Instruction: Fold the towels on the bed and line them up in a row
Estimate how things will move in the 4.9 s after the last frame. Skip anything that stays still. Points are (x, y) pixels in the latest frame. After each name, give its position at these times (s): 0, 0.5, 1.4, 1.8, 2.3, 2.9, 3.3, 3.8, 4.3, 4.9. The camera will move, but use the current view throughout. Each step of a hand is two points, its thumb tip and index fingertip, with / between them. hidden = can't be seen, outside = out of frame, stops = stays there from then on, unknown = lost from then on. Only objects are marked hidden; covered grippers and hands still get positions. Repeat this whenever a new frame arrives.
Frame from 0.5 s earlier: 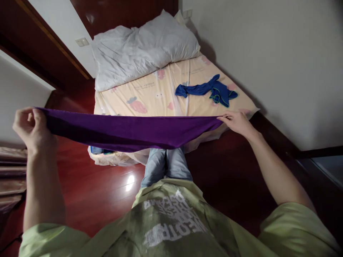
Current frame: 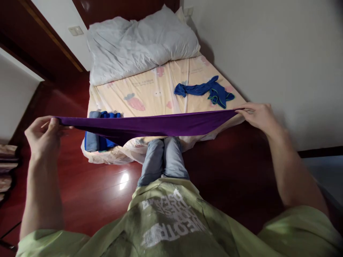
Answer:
purple towel: (150, 126) (156, 132) (157, 95) (163, 121) (163, 121) (164, 125) (163, 120) stops
left hand: (63, 119)/(56, 121) (75, 118)/(75, 120) (100, 108)/(102, 112) (127, 140)/(129, 140) (130, 122)/(132, 122) (134, 110)/(134, 111) (131, 105)/(129, 106) (135, 107)/(133, 104) (141, 109)/(136, 107) (144, 121)/(140, 117)
right hand: (236, 111)/(232, 111) (237, 103)/(236, 102) (214, 96)/(211, 95) (203, 129)/(201, 130) (198, 112)/(198, 111) (195, 101)/(195, 100) (197, 97)/(196, 96) (188, 100)/(190, 94) (181, 104)/(185, 100) (186, 113)/(190, 108)

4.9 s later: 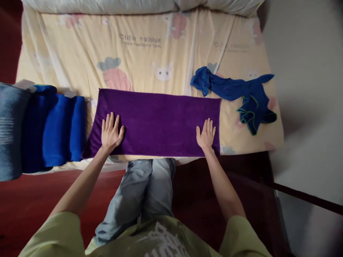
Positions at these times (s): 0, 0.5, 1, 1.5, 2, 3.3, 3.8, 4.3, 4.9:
left hand: (124, 128)/(119, 116) (115, 138)/(109, 127) (113, 139)/(107, 128) (141, 199)/(146, 183) (141, 197)/(144, 181) (140, 193)/(143, 181) (157, 98)/(161, 98) (165, 95)/(164, 95) (165, 90)/(166, 89)
right hand: (199, 128)/(207, 120) (205, 134)/(213, 125) (206, 134)/(213, 126) (148, 199)/(143, 192) (156, 177)/(157, 169) (158, 157)/(156, 157) (159, 155)/(156, 154) (161, 153)/(157, 152) (160, 157)/(157, 156)

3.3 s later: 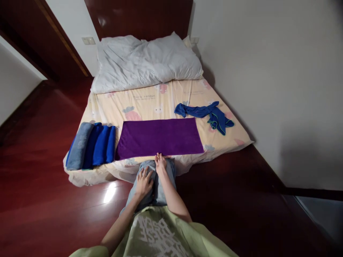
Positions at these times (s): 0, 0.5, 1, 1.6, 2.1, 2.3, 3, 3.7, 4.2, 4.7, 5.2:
purple towel: (160, 138) (160, 138) (162, 138) (161, 138) (161, 138) (162, 137) (161, 136) (141, 131) (149, 134) (158, 146) (152, 131)
left hand: (151, 176)/(153, 170) (157, 120)/(159, 120) (162, 120)/(161, 120) (161, 117)/(162, 117) (161, 117)/(162, 117) (161, 117)/(162, 117) (145, 94)/(142, 95) (73, 93)/(75, 93) (90, 110)/(89, 102) (103, 121)/(103, 116) (115, 110)/(113, 108)
right hand: (161, 153)/(160, 154) (162, 152)/(160, 153) (163, 151)/(161, 152) (162, 154)/(161, 155) (163, 153)/(161, 156) (164, 153)/(161, 155) (189, 138)/(187, 144) (196, 97)/(199, 111) (207, 110)/(210, 124) (213, 126)/(221, 135) (185, 107)/(189, 109)

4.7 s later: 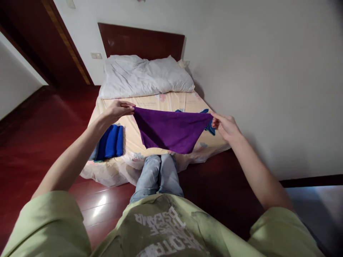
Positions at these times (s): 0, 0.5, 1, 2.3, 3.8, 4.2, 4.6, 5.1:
purple towel: (170, 130) (161, 123) (152, 106) (153, 134) (154, 136) stops
left hand: (136, 109)/(134, 107) (137, 106)/(134, 105) (127, 109)/(126, 110) (138, 148)/(137, 146) (175, 147)/(175, 148) (145, 127)/(145, 126) (142, 120)/(140, 123) (146, 123)/(143, 123)
right hand: (208, 111)/(213, 118) (187, 106)/(190, 108) (178, 111)/(179, 114) (169, 132)/(171, 136) (169, 121)/(168, 122) stops

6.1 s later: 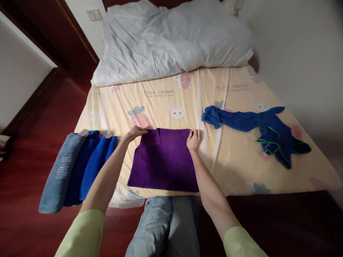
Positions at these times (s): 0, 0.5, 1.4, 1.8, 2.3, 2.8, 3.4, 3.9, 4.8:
purple towel: (165, 158) (163, 157) (164, 156) (164, 155) (162, 158) (163, 169) (163, 164) (165, 160) (164, 160)
left hand: (148, 132)/(147, 132) (145, 128)/(147, 128) (140, 131)/(137, 130) (133, 166)/(130, 161) (129, 180)/(127, 177) (128, 198)/(127, 192) (141, 150)/(137, 151) (144, 132)/(142, 130) (152, 151)/(149, 141)
right hand: (192, 131)/(189, 132) (193, 131)/(190, 131) (192, 131)/(190, 131) (193, 135)/(192, 133) (191, 186)/(195, 190) (194, 202)/(201, 204) (189, 161)/(192, 158) (189, 131)/(191, 129) (181, 143)/(185, 133)

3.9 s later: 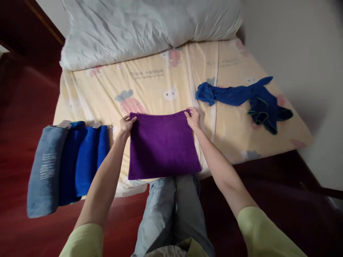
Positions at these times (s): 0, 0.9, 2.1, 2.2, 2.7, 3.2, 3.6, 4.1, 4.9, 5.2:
left hand: (137, 117)/(133, 116) (148, 136)/(144, 125) (133, 179)/(141, 167) (131, 178)/(140, 167) (131, 176)/(138, 167) (130, 168)/(133, 165) (130, 166)/(133, 167) (131, 161)/(133, 163) stops
right hand: (184, 111)/(186, 109) (178, 124)/(180, 113) (197, 173)/(188, 167) (198, 172)/(188, 166) (199, 171)/(190, 167) (200, 161)/(198, 157) (200, 158)/(196, 155) (199, 153)/(196, 152) stops

